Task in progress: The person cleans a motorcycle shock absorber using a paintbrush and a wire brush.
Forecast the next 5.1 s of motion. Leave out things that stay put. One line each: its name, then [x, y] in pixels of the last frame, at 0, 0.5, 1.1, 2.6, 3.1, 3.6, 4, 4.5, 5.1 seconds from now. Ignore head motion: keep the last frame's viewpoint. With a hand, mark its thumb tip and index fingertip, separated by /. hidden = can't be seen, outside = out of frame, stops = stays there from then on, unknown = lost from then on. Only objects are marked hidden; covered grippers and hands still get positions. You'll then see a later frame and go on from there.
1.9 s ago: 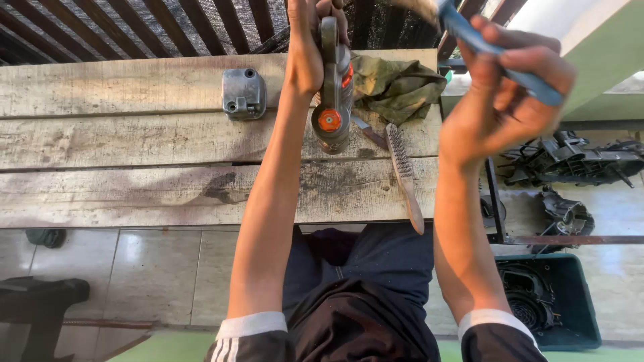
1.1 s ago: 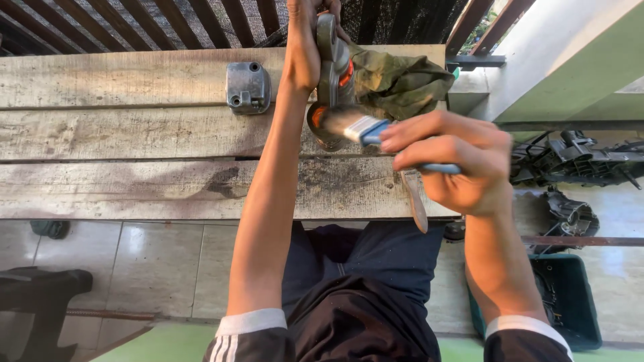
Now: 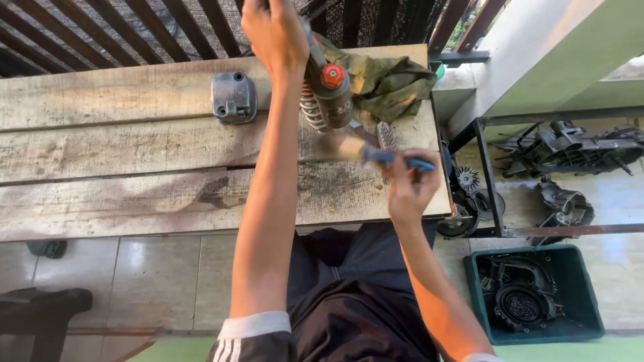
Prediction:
shock absorber with orange collar: [318, 78] [297, 73] [310, 67] [299, 114] [306, 113] [312, 112] [317, 117] [316, 116] [314, 124]
blue-handled paintbrush: [374, 154] [416, 119] [394, 137] [405, 136] [393, 158] [354, 185] [364, 149] [415, 162] [342, 143]
left hand: outside/[281, 13] outside/[238, 8] outside/[270, 16] [306, 48]/[271, 42] [326, 36]/[309, 39] [312, 15]/[317, 25] [320, 11]/[315, 39] [314, 12]/[310, 37] [312, 15]/[308, 40]
right hand: [404, 156]/[415, 156] [430, 123]/[424, 118] [415, 132]/[424, 131] [438, 141]/[451, 143] [411, 155]/[423, 156] [368, 189]/[379, 190] [375, 159]/[395, 162] [420, 153]/[426, 154] [328, 131]/[333, 125]

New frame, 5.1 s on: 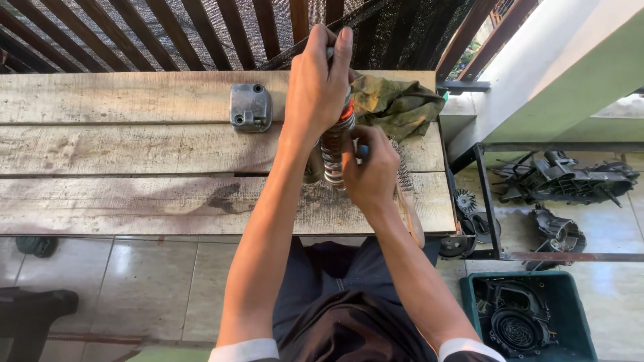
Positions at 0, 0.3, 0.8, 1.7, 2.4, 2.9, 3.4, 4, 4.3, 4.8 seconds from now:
shock absorber with orange collar: [337, 131] [338, 127] [341, 124] [337, 148] [343, 132] [347, 123] [346, 123] [345, 121] [345, 112] [349, 117]
blue-handled paintbrush: [360, 151] [420, 159] [409, 184] [408, 177] [404, 148] [411, 144] [414, 138] [419, 134] [358, 192] [356, 188]
left hand: [347, 31]/[338, 53] [344, 30]/[337, 53] [355, 30]/[346, 52] [381, 52]/[367, 57] unknown
right hand: [348, 138]/[354, 133] [406, 132]/[404, 137] [405, 185]/[414, 169] [435, 178]/[459, 174] [420, 162]/[429, 163] [437, 157]/[448, 157] [441, 153]/[455, 154] [439, 149]/[457, 155] [369, 199]/[378, 198] [363, 198]/[377, 203]

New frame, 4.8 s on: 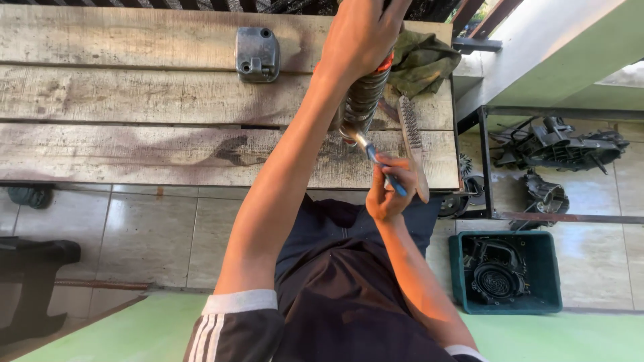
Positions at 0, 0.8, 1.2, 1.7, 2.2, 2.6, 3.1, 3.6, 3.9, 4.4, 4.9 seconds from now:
shock absorber with orange collar: [369, 80] [373, 86] [373, 90] [377, 82] [376, 84] [373, 73] [371, 75] [372, 77] [375, 77] [383, 84] [359, 73]
blue-handled paintbrush: [372, 154] [408, 150] [355, 168] [377, 148] [387, 138] [410, 133] [399, 149] [370, 172] [345, 156] [379, 138] [404, 118]
left hand: outside/[390, 1] outside/[409, 2] [433, 8]/[410, 10] outside/[406, 7] outside/[406, 7] outside/[402, 3] outside outside outside/[404, 4] outside/[411, 13] outside
right hand: [379, 164]/[392, 169] [416, 162]/[429, 167] [361, 175]/[369, 174] [385, 166]/[398, 171] [393, 157]/[409, 163] [409, 154]/[425, 162] [403, 161]/[416, 165] [371, 183]/[379, 185] [352, 181]/[351, 184] [382, 159]/[396, 164] [403, 142]/[424, 147]

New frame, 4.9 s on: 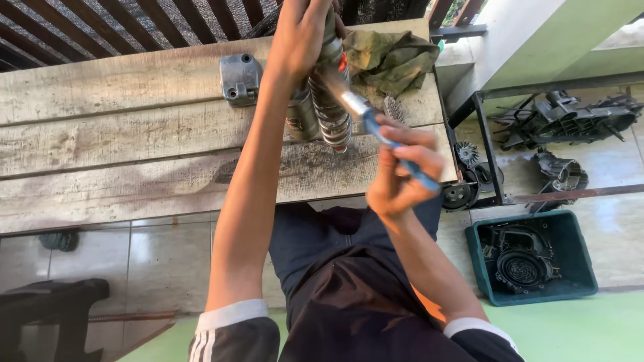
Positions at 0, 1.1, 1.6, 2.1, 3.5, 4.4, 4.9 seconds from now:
shock absorber with orange collar: [328, 82] [336, 89] [335, 85] [331, 86] [324, 95] [331, 87] [322, 81]
blue-handled paintbrush: [370, 121] [405, 120] [391, 126] [385, 149] [402, 117] [380, 158] [375, 145]
left hand: outside/[334, 7] outside/[354, 16] outside/[348, 13] outside/[344, 12] [338, 35]/[340, 44] [340, 0]/[363, 19] [330, 5]/[352, 18]
right hand: [374, 144]/[393, 146] [408, 138]/[428, 142] [406, 143]/[427, 146] [400, 147]/[422, 151] [417, 126]/[435, 129] [392, 155]/[409, 154] [390, 145]/[404, 144]

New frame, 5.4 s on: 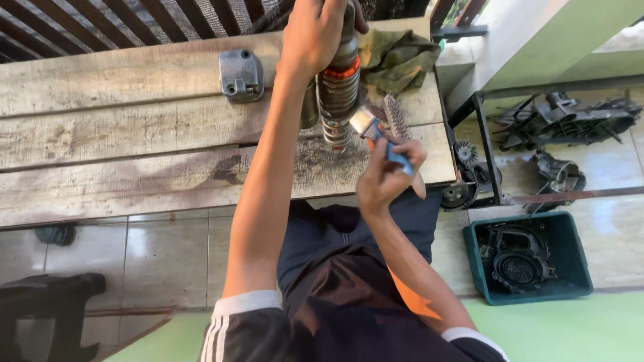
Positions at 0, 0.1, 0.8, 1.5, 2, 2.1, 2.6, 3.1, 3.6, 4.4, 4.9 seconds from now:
shock absorber with orange collar: [337, 80] [334, 76] [323, 96] [322, 82] [323, 87] [324, 86] [326, 92] [318, 85] [322, 87] [318, 80] [316, 86]
blue-handled paintbrush: [375, 134] [357, 146] [405, 104] [341, 151] [357, 133] [375, 120] [369, 129] [352, 130] [364, 120] [404, 96] [361, 116]
left hand: outside/[353, 26] outside/[350, 23] [325, 25]/[333, 48] outside/[323, 25] outside/[326, 24] outside/[330, 24] outside/[329, 25] outside/[316, 25] outside/[315, 23] outside/[308, 23] outside/[308, 29]
right hand: [381, 142]/[395, 150] [364, 155]/[380, 161] [430, 106]/[443, 113] [342, 162]/[358, 167] [368, 131]/[386, 132] [392, 122]/[411, 125] [380, 134]/[394, 143] [372, 128]/[386, 128] [384, 122]/[394, 127] [410, 110]/[422, 116] [381, 127]/[379, 116]

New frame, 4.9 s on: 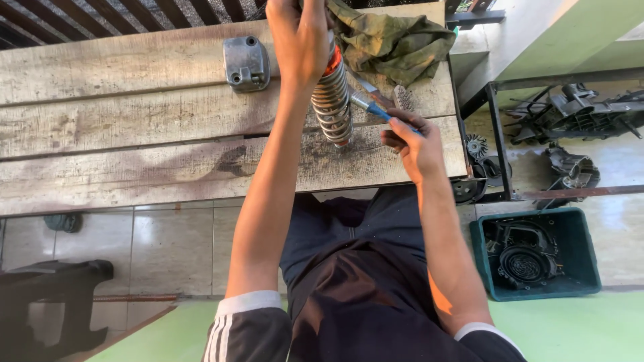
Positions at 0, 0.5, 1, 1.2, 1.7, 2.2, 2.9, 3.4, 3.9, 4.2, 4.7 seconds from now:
shock absorber with orange collar: [330, 77] [340, 87] [327, 80] [320, 73] [321, 78] [321, 81] [325, 80] [326, 84] [338, 86] [338, 91] [344, 92]
blue-handled paintbrush: [374, 109] [387, 91] [375, 103] [307, 199] [320, 141] [495, 90] [394, 133] [346, 141] [341, 143] [499, 105] [343, 145]
left hand: outside/[323, 15] outside/[337, 18] outside/[301, 17] outside/[284, 10] outside/[283, 23] outside/[290, 12] outside/[285, 6] outside/[310, 12] outside/[321, 6] outside/[318, 5] outside/[340, 3]
right hand: [395, 121]/[393, 109] [409, 103]/[397, 86] [379, 109]/[393, 117] [323, 191]/[327, 189] [329, 151]/[320, 149] [465, 114]/[459, 117] [394, 152]/[395, 121] [342, 167]/[345, 160] [353, 158]/[345, 148] [483, 134]/[486, 120] [349, 156]/[340, 154]

